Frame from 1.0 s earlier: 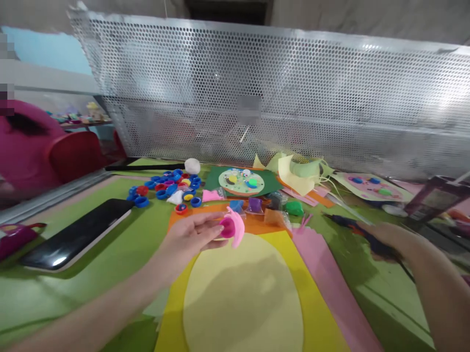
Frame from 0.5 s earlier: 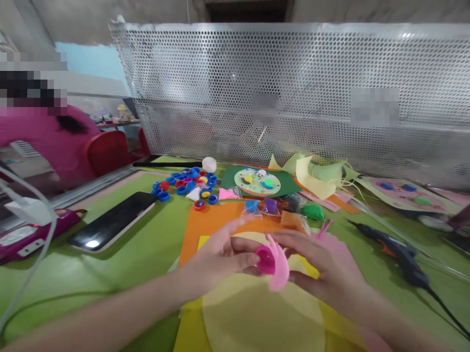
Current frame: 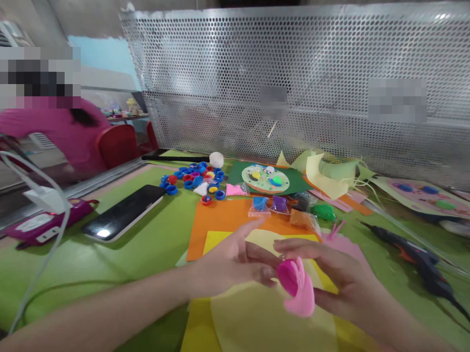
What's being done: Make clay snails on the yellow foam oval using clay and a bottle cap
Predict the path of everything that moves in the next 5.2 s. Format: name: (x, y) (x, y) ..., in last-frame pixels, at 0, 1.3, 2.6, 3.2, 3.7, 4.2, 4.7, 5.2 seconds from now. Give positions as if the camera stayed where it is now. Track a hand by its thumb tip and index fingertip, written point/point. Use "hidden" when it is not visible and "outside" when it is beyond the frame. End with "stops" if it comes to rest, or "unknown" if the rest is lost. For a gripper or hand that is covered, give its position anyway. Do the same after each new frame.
pink clay snail with magenta bottle-cap shell: (295, 283) (289, 276) (289, 279) (291, 276) (289, 280) (289, 280) (288, 278) (289, 275)
left hand: (280, 268)/(266, 218) (261, 263)/(283, 217) (260, 266)/(283, 219) (261, 266)/(284, 218) (265, 272)/(283, 219) (254, 260)/(273, 213) (243, 207)/(261, 218) (233, 199)/(261, 221)
right hand: (297, 285)/(285, 258) (308, 281)/(287, 276) (313, 284)/(285, 274) (316, 279)/(291, 277) (314, 285)/(291, 285) (316, 282)/(290, 280) (305, 274)/(287, 270) (308, 272)/(289, 263)

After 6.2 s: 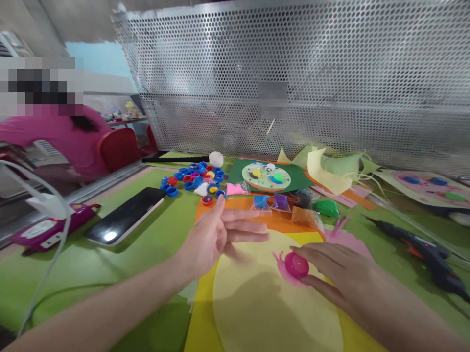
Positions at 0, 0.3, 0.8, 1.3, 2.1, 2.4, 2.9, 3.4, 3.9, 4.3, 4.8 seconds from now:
pink clay snail with magenta bottle-cap shell: (295, 267) (296, 271) (296, 267) (297, 266) (296, 266) (295, 266) (293, 260) (289, 263) (267, 263) (288, 251) (285, 256)
left hand: (227, 196)/(259, 215) (230, 207)/(233, 184) (234, 212)/(230, 190) (235, 214)/(230, 191) (215, 189)/(230, 248) (212, 190)/(252, 198) (245, 211)/(253, 235) (252, 251)/(243, 272) (240, 237)/(229, 244) (255, 253)/(232, 253) (258, 259)/(234, 254)
right hand: (307, 267)/(295, 254) (305, 274)/(299, 266) (315, 265)/(283, 249) (323, 268)/(291, 259) (317, 266)/(292, 258) (312, 265)/(291, 261) (308, 265)/(291, 254) (296, 267)/(287, 249) (275, 261)/(263, 256) (296, 250)/(283, 240) (294, 258)/(280, 247)

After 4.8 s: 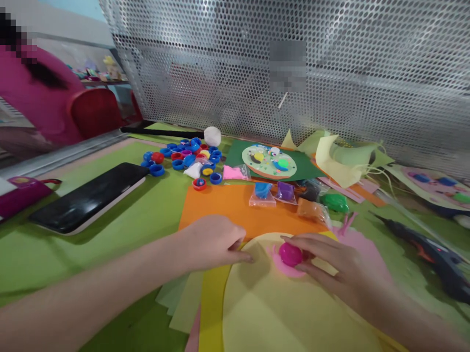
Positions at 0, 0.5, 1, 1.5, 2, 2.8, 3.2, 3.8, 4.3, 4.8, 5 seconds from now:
left hand: (257, 261)/(229, 253) (257, 260)/(228, 254) (255, 258)/(229, 254) (257, 260)/(230, 256) (249, 267)/(246, 260) (265, 319)/(268, 273) (264, 316)/(265, 265) outside/(282, 295) (254, 342)/(275, 249) (267, 345)/(265, 262) (270, 343)/(263, 266)
right hand: (300, 261)/(283, 245) (302, 260)/(284, 242) (318, 276)/(284, 259) (314, 285)/(282, 264) (317, 276)/(288, 254) (302, 292)/(282, 262) (290, 297)/(276, 265) (291, 274)/(282, 232) (291, 276)/(276, 238) (290, 288)/(267, 259) (289, 287)/(266, 259)

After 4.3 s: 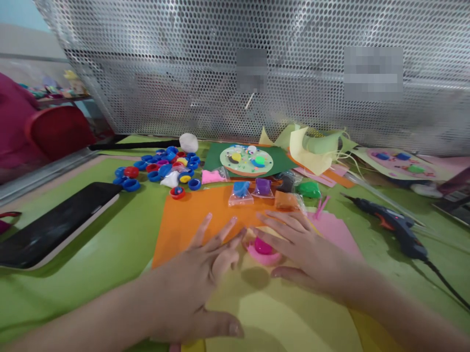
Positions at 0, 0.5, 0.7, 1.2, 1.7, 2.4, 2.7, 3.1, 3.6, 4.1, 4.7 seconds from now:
pink clay snail with magenta bottle-cap shell: (264, 249) (262, 248) (261, 249) (264, 250) (265, 248) (266, 245) (262, 248) (262, 248) (252, 253) (250, 251) (247, 253)
left hand: (234, 336)/(251, 244) (244, 336)/(244, 258) (246, 333)/(243, 263) (246, 335)/(253, 257) (238, 347)/(255, 254) outside/(258, 285) outside/(253, 255) outside/(229, 237) outside/(236, 244) outside/(232, 246) outside/(233, 244)
right hand: (270, 267)/(254, 234) (268, 279)/(246, 256) (268, 278)/(245, 256) (272, 257)/(259, 221) (265, 259)/(259, 220) (271, 260)/(260, 218) (272, 246)/(259, 218) (271, 249)/(259, 219) (267, 278)/(243, 249) (265, 296)/(243, 256) (259, 307)/(244, 260)

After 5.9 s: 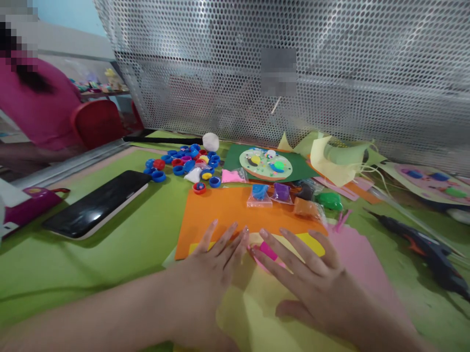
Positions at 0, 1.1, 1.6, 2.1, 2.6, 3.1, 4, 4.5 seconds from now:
pink clay snail with magenta bottle-cap shell: (268, 254) (267, 255) (267, 254) (266, 255) (268, 254) (267, 252) (262, 243) (262, 243)
left hand: (242, 343)/(246, 244) (231, 343)/(244, 243) outside/(242, 243) outside/(243, 242) outside/(246, 243) outside/(249, 247) (235, 311)/(236, 217) (212, 198)/(212, 177)
right hand: (272, 309)/(260, 257) (269, 307)/(253, 251) (268, 310)/(256, 254) (267, 322)/(252, 258) (276, 301)/(257, 247) (271, 308)/(252, 251) (316, 213)/(317, 193) (303, 208)/(301, 194)

